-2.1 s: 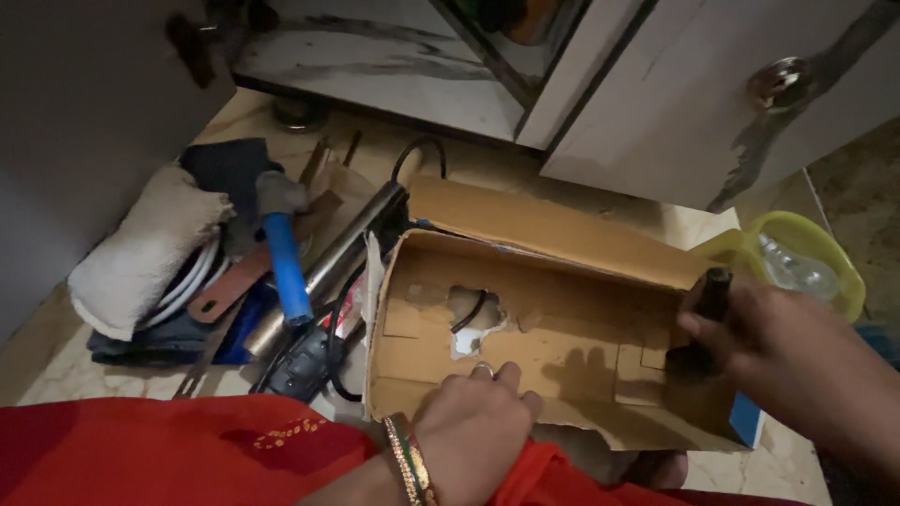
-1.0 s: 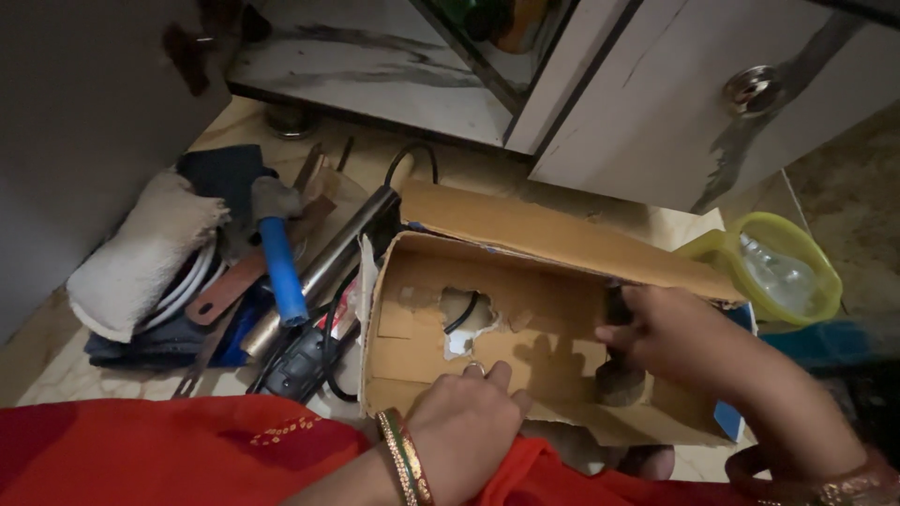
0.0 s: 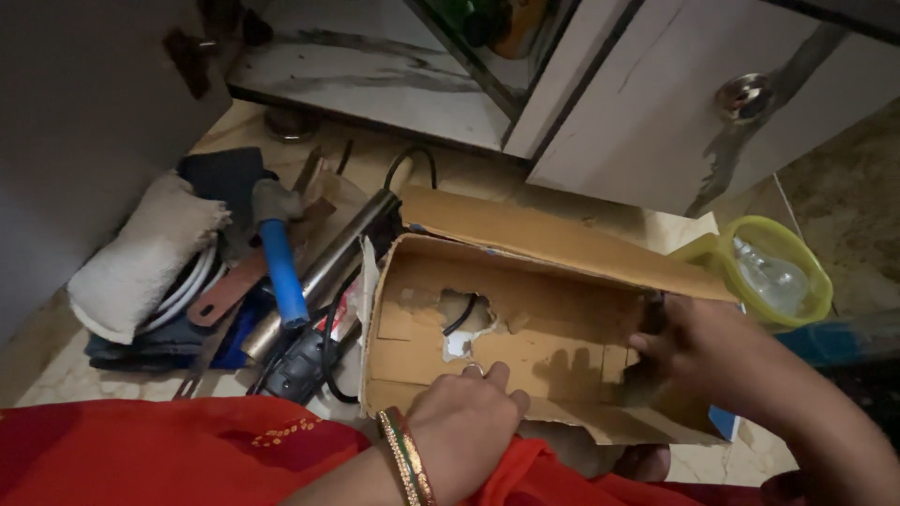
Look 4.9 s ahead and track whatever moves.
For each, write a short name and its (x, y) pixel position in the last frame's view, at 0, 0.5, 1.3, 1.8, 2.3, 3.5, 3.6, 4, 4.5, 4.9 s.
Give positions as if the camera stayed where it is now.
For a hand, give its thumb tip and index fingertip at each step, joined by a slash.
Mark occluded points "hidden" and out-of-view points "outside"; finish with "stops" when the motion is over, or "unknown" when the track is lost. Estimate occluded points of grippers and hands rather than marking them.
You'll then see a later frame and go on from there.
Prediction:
black-handled brush: (647, 349) (639, 355) (649, 338) (646, 330) (698, 279) (653, 330) (661, 336) (698, 318) (677, 336) (652, 345)
right hand: (651, 349)/(665, 350) (621, 351)/(651, 355) (633, 336)/(664, 340) (638, 305)/(654, 311) (683, 292)/(703, 282) (648, 311)/(660, 315) (658, 322)/(667, 324) (695, 306)/(711, 314) (678, 330)/(679, 336) (653, 334)/(655, 330)

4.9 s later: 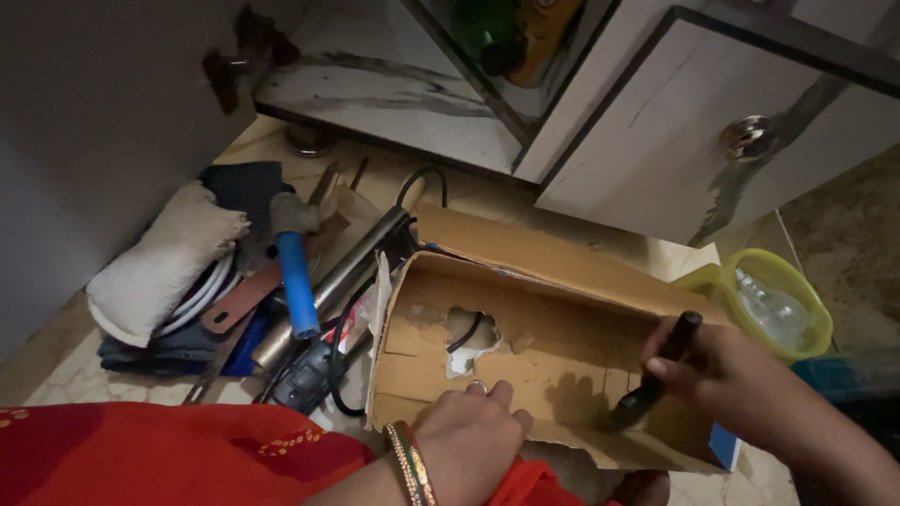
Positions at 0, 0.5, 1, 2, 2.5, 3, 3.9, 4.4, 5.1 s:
black-handled brush: (655, 375) (657, 356) (705, 321) (722, 320) (563, 328) (643, 320) (737, 319) (699, 348) (722, 328)
left hand: (492, 459)/(502, 432) (491, 461)/(504, 435) (491, 459)/(499, 432) (495, 448)/(502, 429) (498, 436)/(492, 421) (500, 445)/(511, 421) (494, 444)/(501, 425) (555, 339)/(584, 282) (476, 301)/(499, 266)
right hand: (656, 365)/(658, 361) (658, 340)/(663, 344) (700, 322)/(716, 320) (712, 319)/(738, 322) (567, 347)/(563, 321) (648, 334)/(649, 321) (726, 308)/(748, 334) (688, 335)/(704, 341) (717, 324)/(729, 322)

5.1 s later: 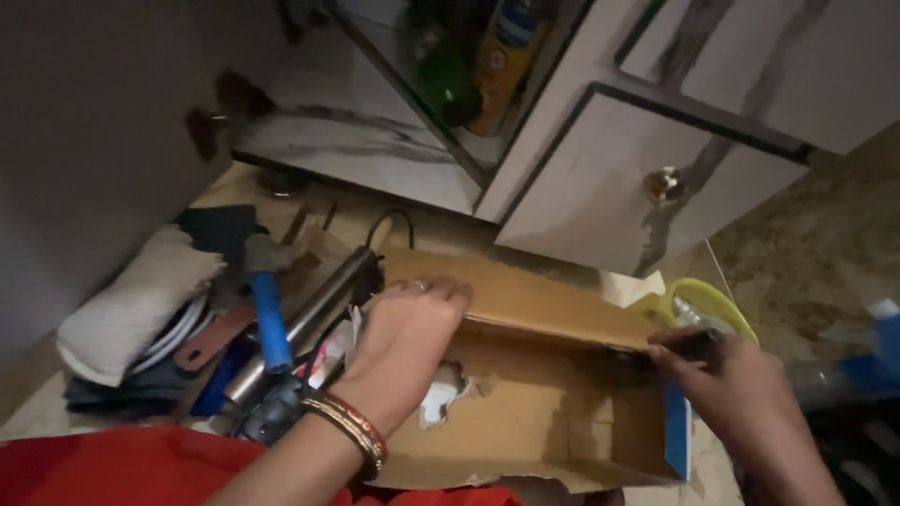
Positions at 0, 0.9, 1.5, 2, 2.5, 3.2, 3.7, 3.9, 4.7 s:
black-handled brush: (661, 354) (634, 371) (627, 379) (659, 356) (692, 366) (689, 365) (685, 360) (686, 368) (708, 382)
right hand: (656, 351)/(668, 349) (632, 396)/(632, 369) (603, 397)/(613, 379) (644, 354)/(650, 355) (686, 349)/(697, 370) (681, 352)/(695, 392) (679, 356)/(685, 372) (683, 359)/(688, 372) (701, 362)/(723, 406)

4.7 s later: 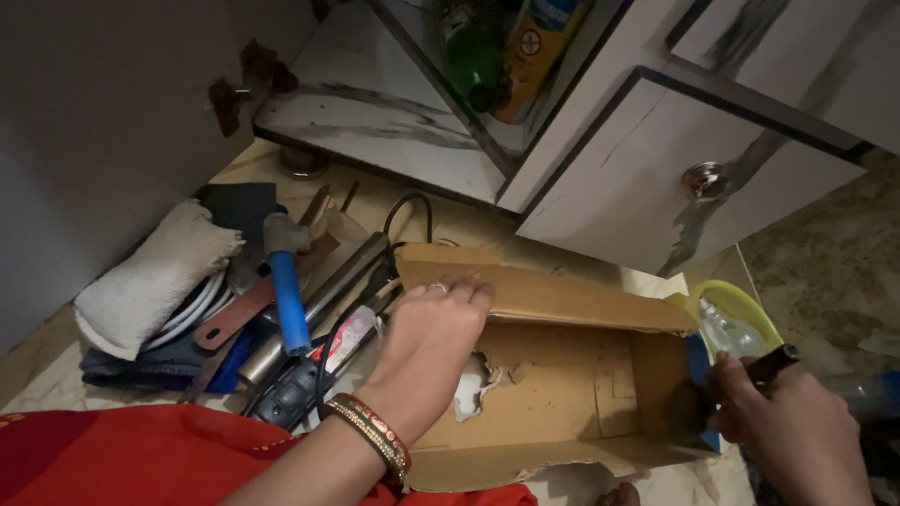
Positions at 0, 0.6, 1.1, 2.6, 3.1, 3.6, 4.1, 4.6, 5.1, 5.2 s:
open cardboard box: (536, 370) (536, 369) (534, 367) (534, 360) (460, 299) (456, 305) (458, 303) (478, 293) (482, 300) (481, 300)
black-handled brush: (731, 385) (696, 383) (690, 384) (706, 360) (636, 332) (572, 329) (636, 328) (619, 315) (630, 311) (632, 313)
left hand: (455, 334)/(479, 293) (452, 336)/(478, 296) (449, 335)/(474, 295) (488, 301)/(501, 285) (413, 229)/(439, 221) (432, 245)/(443, 246) (423, 243)/(444, 234) (455, 246)/(470, 232) (442, 248)/(468, 229) (440, 245)/(471, 224)
right hand: (725, 364)/(744, 410) (695, 368)/(708, 396) (685, 366)/(693, 388) (700, 343)/(687, 348) (644, 331)/(635, 310) (577, 325)/(564, 318) (632, 317)/(623, 313) (623, 301)/(604, 299) (635, 307)/(632, 304) (636, 310)/(638, 308)

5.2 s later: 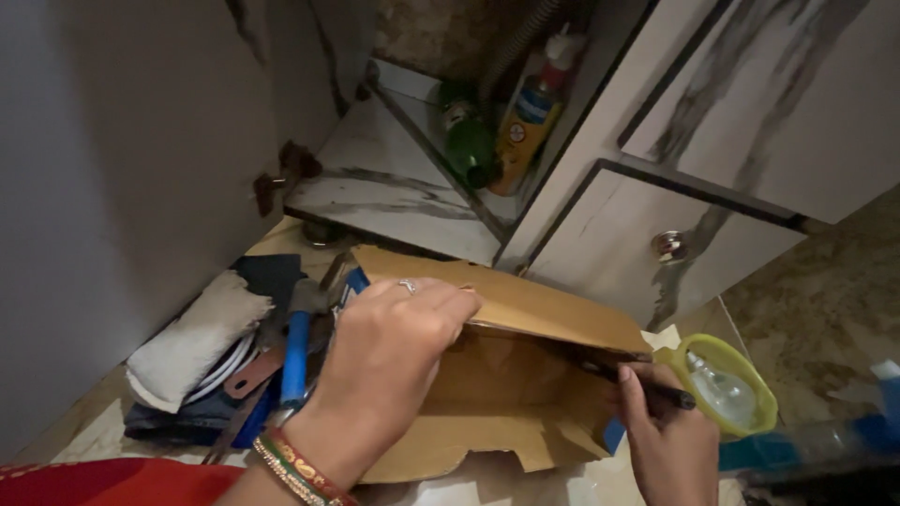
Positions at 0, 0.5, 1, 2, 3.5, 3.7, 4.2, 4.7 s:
black-handled brush: (626, 377) (628, 380) (645, 373) (624, 374) (634, 377) (621, 380) (619, 372) (647, 370)
right hand: (628, 375)/(632, 372) (627, 374)/(607, 365) (650, 367)/(642, 371) (625, 367)/(614, 368) (639, 367)/(624, 367) (630, 372)/(625, 376) (622, 366)/(601, 357) (651, 360)/(635, 354)

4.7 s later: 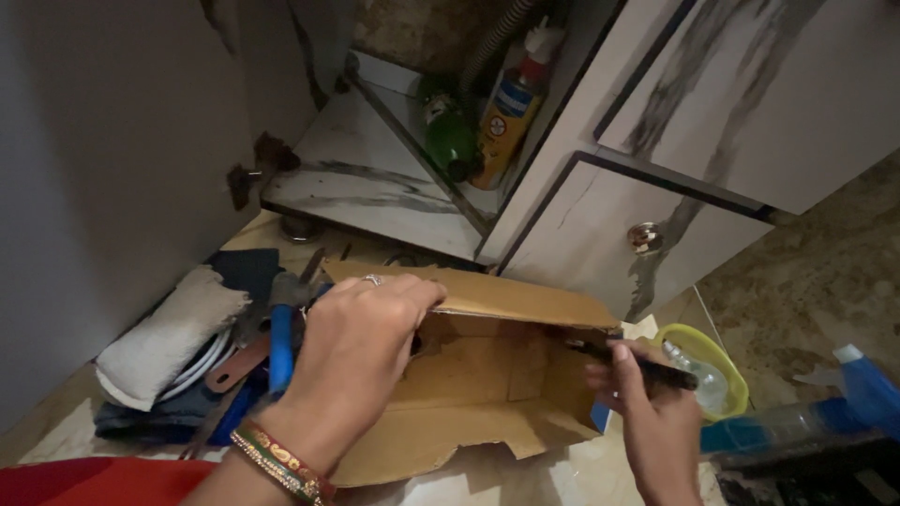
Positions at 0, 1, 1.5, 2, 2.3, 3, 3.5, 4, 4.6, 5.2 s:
black-handled brush: (622, 360) (585, 363) (630, 361) (584, 378) (605, 380) (593, 385) (591, 368) (574, 376) (612, 367) (599, 397)
right hand: (625, 350)/(610, 346) (589, 353)/(576, 352) (621, 353)/(616, 347) (584, 376)/(585, 370) (606, 375)/(595, 367) (588, 379)/(590, 378) (585, 369)/(585, 352) (578, 377)/(578, 368) (611, 368)/(600, 351) (606, 391)/(592, 390)

